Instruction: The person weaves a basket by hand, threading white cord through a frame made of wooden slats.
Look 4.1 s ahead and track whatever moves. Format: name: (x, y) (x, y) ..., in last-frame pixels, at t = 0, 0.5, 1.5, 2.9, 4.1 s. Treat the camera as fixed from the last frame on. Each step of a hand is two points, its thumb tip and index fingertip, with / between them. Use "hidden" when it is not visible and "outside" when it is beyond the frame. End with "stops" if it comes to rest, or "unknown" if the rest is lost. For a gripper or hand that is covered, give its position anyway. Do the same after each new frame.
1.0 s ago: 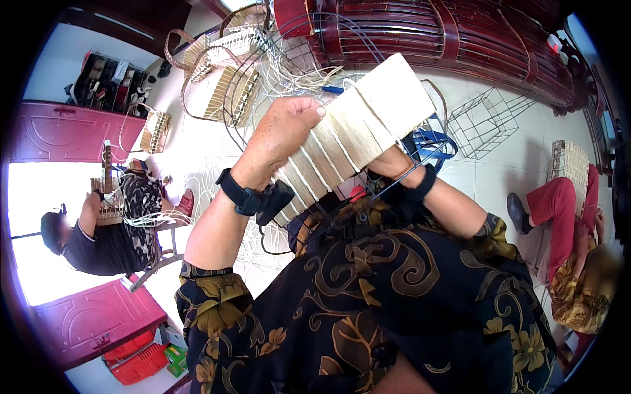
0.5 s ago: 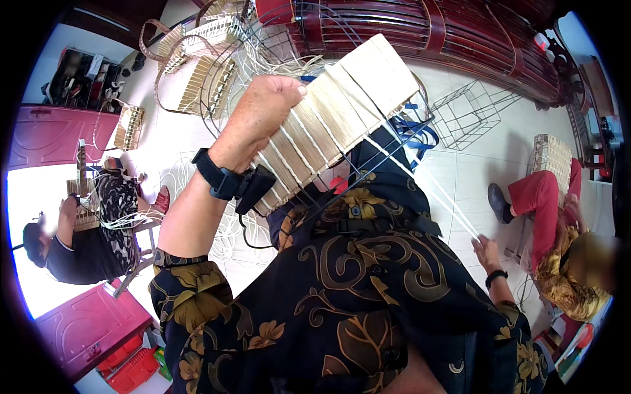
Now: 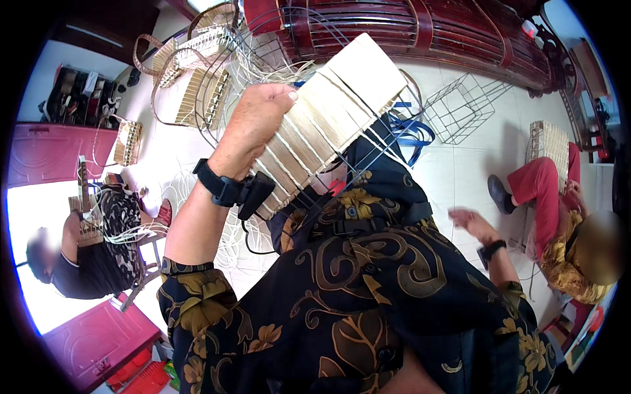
wire basket frame with pale wooden slats: (325, 123) (314, 119) (280, 122) (245, 124) (284, 116)
white weaving cord: (390, 152) (355, 109) (406, 153) (292, 133) (355, 153)
left hand: (296, 94)/(304, 102) (269, 96)/(281, 100) (219, 126)/(228, 120) (189, 129)/(200, 121) (238, 107)/(252, 108)
right hand: (458, 222)/(453, 212) (348, 120)/(348, 116) (492, 223)/(494, 228) (293, 124)/(294, 132) (447, 152)/(441, 131)

